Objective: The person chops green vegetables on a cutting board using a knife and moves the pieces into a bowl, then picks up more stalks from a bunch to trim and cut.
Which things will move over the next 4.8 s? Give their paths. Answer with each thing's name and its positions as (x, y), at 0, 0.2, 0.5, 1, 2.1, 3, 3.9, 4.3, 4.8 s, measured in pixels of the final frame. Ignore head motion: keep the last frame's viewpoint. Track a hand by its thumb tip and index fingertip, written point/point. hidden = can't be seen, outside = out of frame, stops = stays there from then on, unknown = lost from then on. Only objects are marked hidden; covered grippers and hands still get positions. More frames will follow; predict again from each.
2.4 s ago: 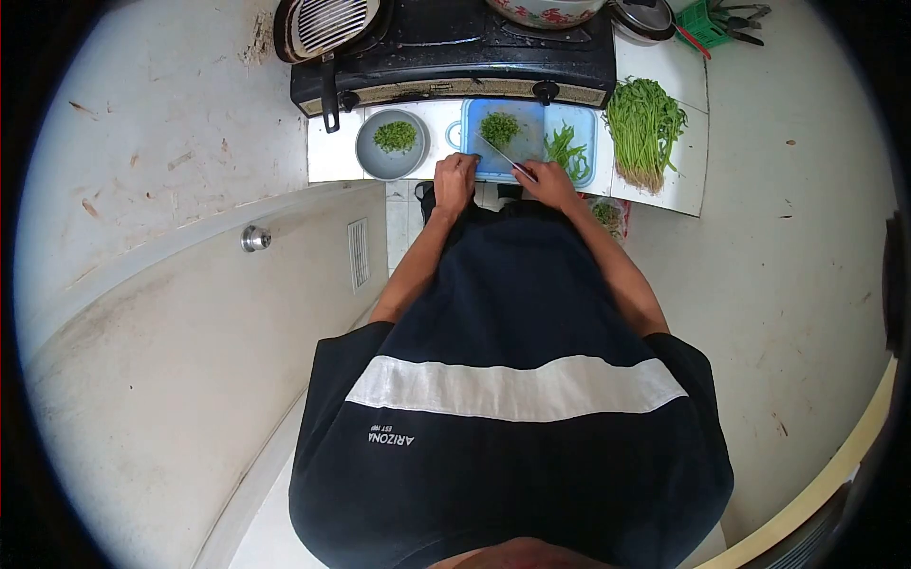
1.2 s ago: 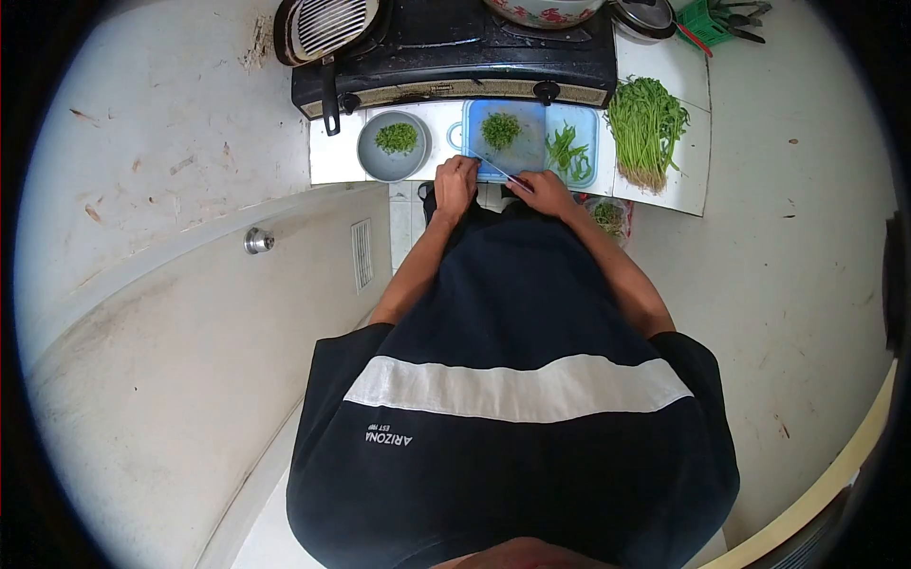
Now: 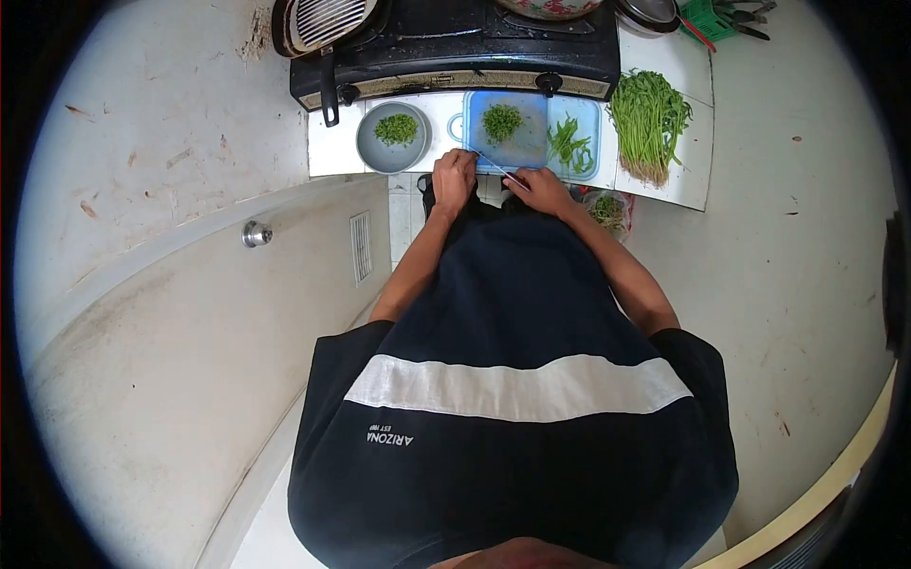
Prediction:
left hand: (471, 161)/(474, 157) (471, 163)/(473, 160) (471, 164)/(474, 160) (470, 162)/(473, 160) (477, 154)/(478, 150) (477, 168)/(482, 157) (472, 174)/(478, 157) stops

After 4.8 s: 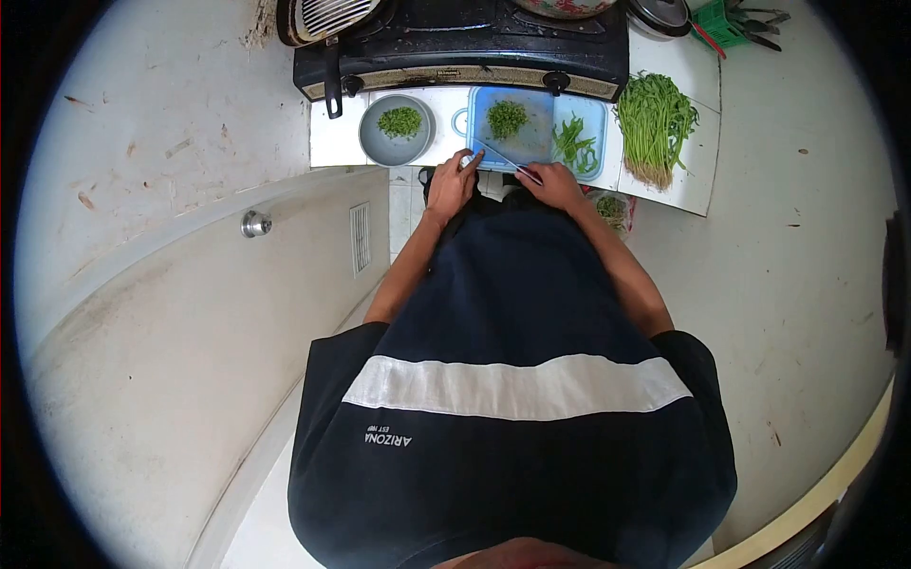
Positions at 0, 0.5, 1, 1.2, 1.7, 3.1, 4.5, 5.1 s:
red-handled kitchen knife: (511, 162) (508, 165) (508, 156) (505, 154) (514, 142) (571, 245) (655, 120) (628, 95)
small green leafy sprig: hidden hidden hidden hidden hidden (582, 130) (608, 140) (599, 127)
left hand: (471, 176)/(483, 153) (472, 180)/(481, 153) (466, 158)/(466, 138) (464, 153)/(462, 135) (492, 150)/(508, 128) (558, 142)/(564, 151) (605, 142)/(608, 139) (596, 129)/(600, 101)
right hand: (517, 176)/(526, 174) (512, 178)/(525, 179) (518, 171)/(532, 172) (517, 171)/(529, 168) (522, 160)/(535, 157) (567, 241)/(559, 255) (623, 138)/(633, 136) (604, 130)/(613, 127)

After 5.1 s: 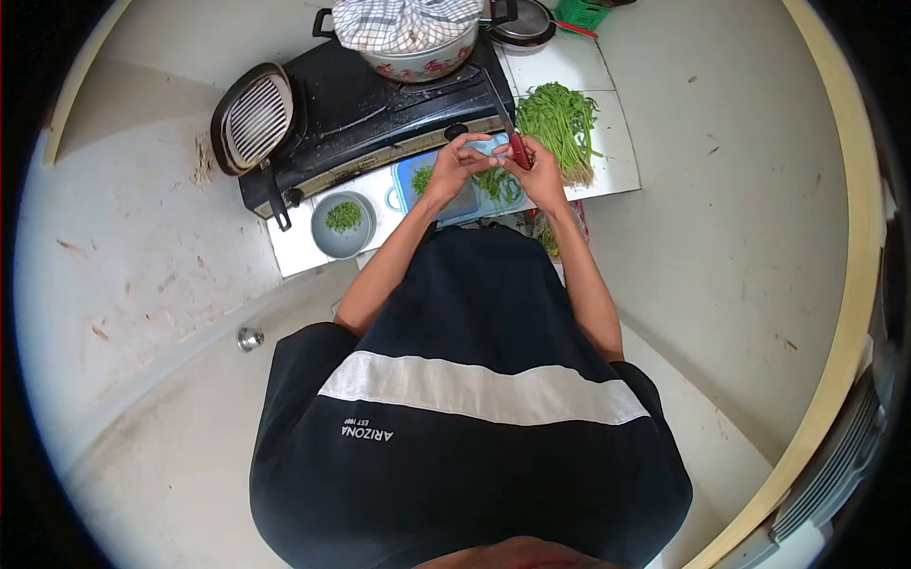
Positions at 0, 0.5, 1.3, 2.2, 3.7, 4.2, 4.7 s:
red-handled kitchen knife: (507, 121) (492, 129) (511, 130) (464, 134) (430, 197) (439, 187) (439, 192)
small green leafy sprig: (495, 159) (486, 171) (493, 179) (454, 184) (399, 223) (409, 214) (416, 203)
left hand: (493, 162)/(489, 137) (480, 172)/(482, 151) (486, 184)/(489, 179) (453, 189)/(450, 178) (399, 223)/(400, 222) (407, 216)/(407, 213) (413, 206)/(413, 201)
right hand: (499, 160)/(505, 154) (487, 169)/(496, 165) (497, 170)/(505, 165) (457, 176)/(466, 170) (444, 209)/(453, 203) (448, 197)/(459, 191) (451, 205)/(462, 200)

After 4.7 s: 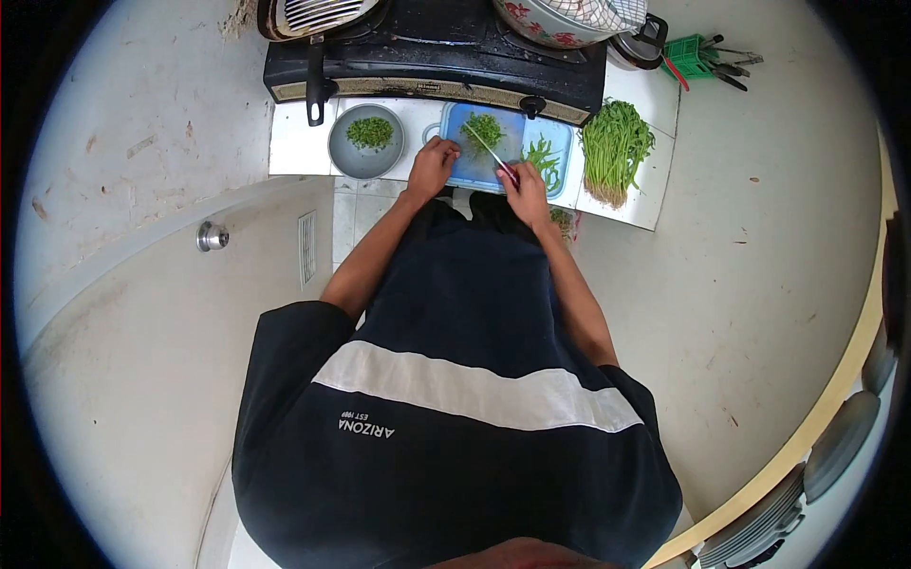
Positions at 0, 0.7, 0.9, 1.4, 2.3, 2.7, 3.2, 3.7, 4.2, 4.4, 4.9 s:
red-handled kitchen knife: (492, 154) (479, 163) (482, 166) (475, 164) (482, 159) (473, 161) (480, 165) stops
right hand: (501, 173)/(510, 172) (491, 183)/(500, 179) (492, 185)/(500, 180) (487, 183)/(496, 178) (492, 177)/(499, 172) (483, 179)/(490, 175) (490, 181)/(497, 178) (487, 185)/(494, 181) stops

